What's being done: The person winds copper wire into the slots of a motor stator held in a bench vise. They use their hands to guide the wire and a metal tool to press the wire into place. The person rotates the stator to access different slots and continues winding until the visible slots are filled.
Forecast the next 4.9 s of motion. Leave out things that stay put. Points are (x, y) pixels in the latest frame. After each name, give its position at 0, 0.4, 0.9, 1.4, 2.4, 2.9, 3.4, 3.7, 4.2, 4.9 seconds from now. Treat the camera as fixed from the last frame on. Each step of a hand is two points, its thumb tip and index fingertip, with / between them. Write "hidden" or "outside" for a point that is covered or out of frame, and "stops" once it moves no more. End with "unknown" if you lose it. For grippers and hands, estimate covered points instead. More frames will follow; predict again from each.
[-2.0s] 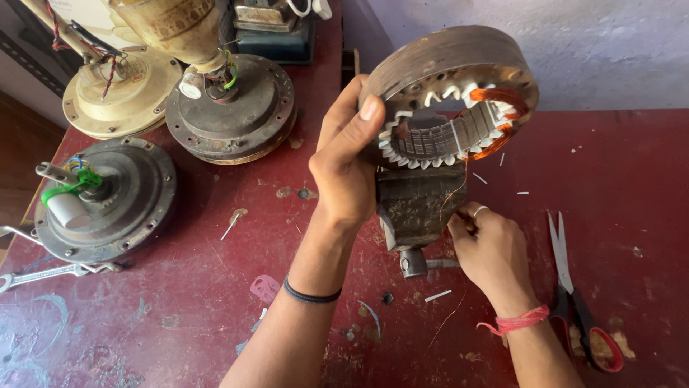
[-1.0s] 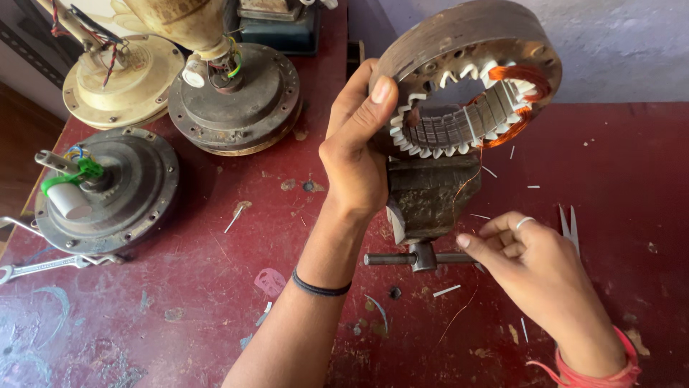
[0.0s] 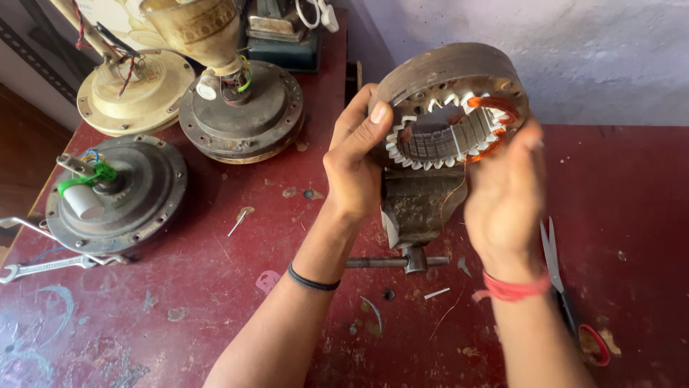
ring-shaped motor stator: (449, 108) (451, 98) (465, 98) (450, 105) (457, 100) (454, 104) (453, 107) (452, 103) stops
steel vise handle bar: (392, 262) (392, 262) (392, 262) (392, 262) (378, 259) (366, 245) (431, 236) (434, 236) (430, 244) (444, 250)
left hand: (381, 106)/(398, 110) (385, 65)/(415, 104) (412, 45)/(437, 89) (402, 52)/(421, 101) (408, 45)/(434, 94) (405, 49)/(430, 90) (406, 51)/(430, 91) (407, 45)/(431, 88) (401, 41)/(425, 87) (401, 45)/(425, 88)
right hand: (531, 143)/(508, 101) (532, 112)/(506, 79) (539, 116)/(510, 80) (552, 217)/(542, 226) (345, 264)/(339, 245) (360, 252)/(373, 238) (422, 233)/(444, 214) (428, 231)/(446, 215) (437, 226)/(488, 191) (487, 227)/(508, 195)

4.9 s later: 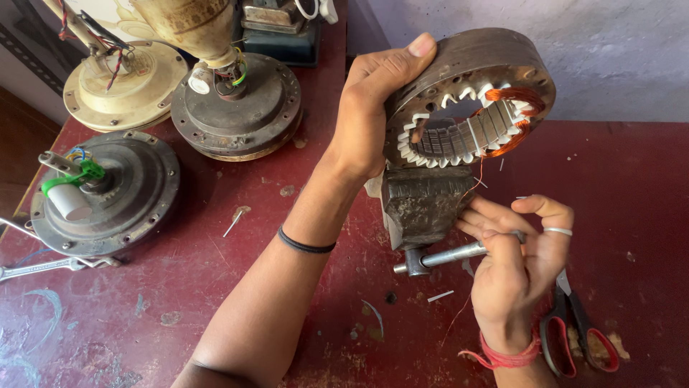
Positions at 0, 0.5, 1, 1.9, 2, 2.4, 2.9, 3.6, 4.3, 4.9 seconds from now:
ring-shaped motor stator: (468, 100) (468, 100) (469, 99) (469, 103) (468, 102) (467, 99) (479, 87) stops
steel vise handle bar: (456, 254) (454, 259) (451, 263) (451, 263) (451, 263) (451, 263) (451, 263) (451, 263) (451, 263) (466, 277)
left hand: (422, 39)/(444, 85) (417, 40)/(443, 85) (421, 42)/(445, 91) (416, 47)/(432, 95) (414, 46)/(427, 97) (404, 48)/(429, 97) (351, 76)/(369, 58) (463, 158)/(410, 110) (425, 174)/(393, 115) (401, 262)/(396, 265)
right hand: (500, 230)/(523, 198) (507, 235)/(518, 202) (513, 226)/(511, 202) (485, 234)/(474, 233) (483, 231)/(474, 229) (485, 232)/(473, 229) (486, 212)/(482, 209) (462, 248)/(452, 216) (464, 238)/(453, 229) (502, 274)/(504, 270)

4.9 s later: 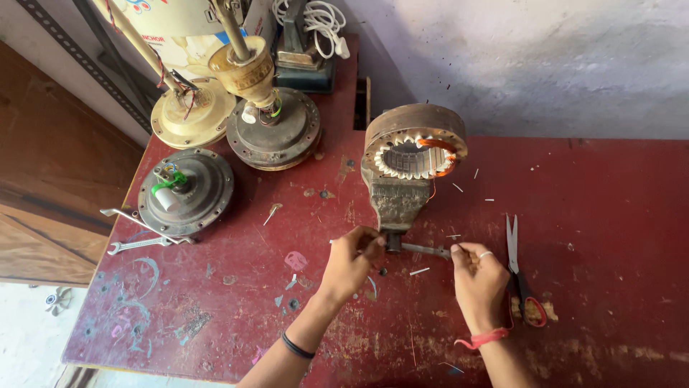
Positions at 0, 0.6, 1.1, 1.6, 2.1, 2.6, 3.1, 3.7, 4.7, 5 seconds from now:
steel vise handle bar: (422, 249) (355, 238) (351, 234) (353, 233) (360, 231) (363, 238) (383, 238) (402, 241) stops
thin copper wire: (433, 194) (433, 194) (433, 194) (433, 194) (433, 194) (433, 194) (433, 194) (420, 195) (418, 159) (419, 159)
left hand: (381, 239)/(380, 242) (311, 224)/(317, 228) (301, 178)/(325, 177) (308, 171)/(353, 149) (318, 161)/(361, 150) (314, 188)/(331, 190) (350, 193)/(357, 207) (372, 212)/(369, 207) (406, 118)/(419, 122) (421, 131)/(424, 136)
right hand: (456, 250)/(458, 248) (403, 253)/(402, 246) (391, 197)/(442, 143) (383, 199)/(401, 157) (381, 199)/(399, 157) (383, 205)/(403, 165) (422, 219)/(426, 206) (416, 202)/(422, 196) (424, 170)/(423, 158) (423, 171)/(425, 158)

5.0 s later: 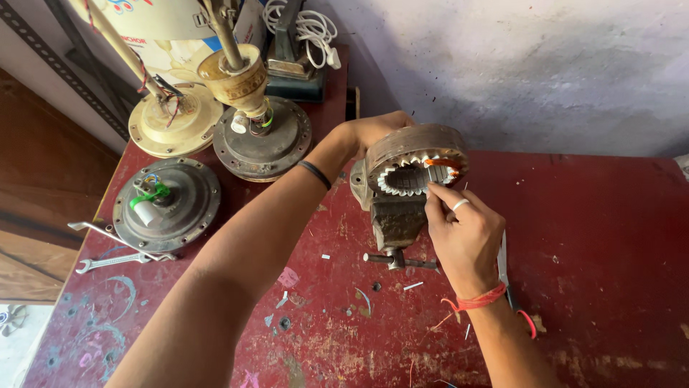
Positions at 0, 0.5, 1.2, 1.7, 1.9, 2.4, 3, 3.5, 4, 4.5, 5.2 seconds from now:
thin copper wire: (428, 183) (428, 191) (426, 199) (427, 210) (433, 218) (433, 218) (433, 218) (433, 218) (430, 241) (422, 265) (443, 298)
left hand: (425, 150)/(426, 154) (421, 154)/(427, 150) (408, 156)/(407, 155) (406, 162)/(404, 138) (406, 155)/(402, 132) (407, 155)/(399, 131) (408, 150)/(398, 133) (369, 204)/(363, 133) (414, 238)/(422, 218) (425, 246)/(438, 222) (430, 243)/(435, 222)
right hand: (432, 194)/(434, 182) (428, 198)/(433, 191) (427, 211)/(430, 205) (423, 223)/(429, 217) (444, 200)/(493, 157) (456, 183)/(446, 139) (450, 184)/(445, 133) (435, 222)/(448, 207) (430, 252)/(434, 247) (423, 274)/(424, 268) (452, 320)/(445, 318)

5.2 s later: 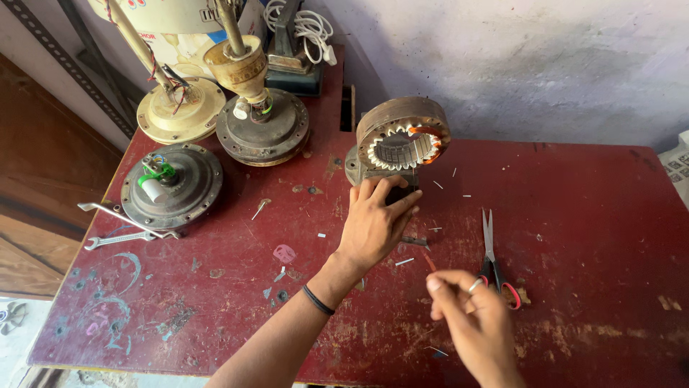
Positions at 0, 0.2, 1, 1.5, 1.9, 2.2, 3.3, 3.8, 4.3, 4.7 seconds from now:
thin copper wire: (428, 262) (434, 227) (412, 219) (423, 217) (448, 169) (442, 183) (422, 154) (416, 151) (412, 161) (406, 167)
left hand: (416, 211)/(421, 193) (417, 210)/(419, 192) (400, 198)/(401, 190) (400, 200)/(401, 194) (402, 196)/(399, 188) (399, 195)/(388, 180) (323, 89)/(368, 110) (394, 87)/(416, 126) (366, 122)/(377, 138) (377, 179)/(388, 141)
right hand: (437, 284)/(432, 284) (447, 237)/(450, 229) (414, 236)/(403, 242) (451, 221)/(436, 223) (461, 171)/(453, 178) (450, 192)/(449, 184) (422, 166)/(426, 158) (406, 178)/(421, 153) (400, 187)/(411, 162) (403, 191)/(407, 168)

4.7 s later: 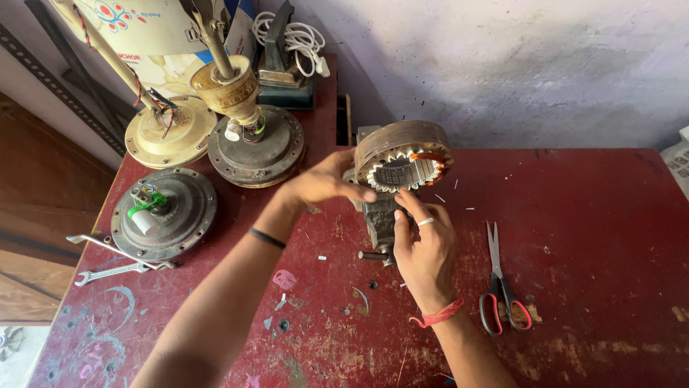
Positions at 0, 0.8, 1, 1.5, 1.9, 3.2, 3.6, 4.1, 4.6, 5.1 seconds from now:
thin copper wire: (403, 190) (415, 197) (417, 202) (418, 206) (422, 193) (420, 208) (418, 213) (430, 224) stops
left hand: (372, 200)/(382, 157) (390, 203)/(386, 151) (388, 202)/(385, 147) (389, 203)/(384, 149) (396, 205)/(390, 149) (394, 202)/(390, 151) (390, 199)/(390, 154) (391, 202)/(382, 145) (394, 196)/(380, 144) (393, 197)/(385, 145)
right hand: (400, 213)/(403, 189) (415, 210)/(416, 201) (421, 217)/(421, 209) (418, 219)/(424, 208) (420, 200)/(422, 209) (422, 225)/(422, 237) (415, 230)/(416, 239) (413, 192)/(439, 139) (405, 192)/(409, 163) (412, 193)/(412, 159)

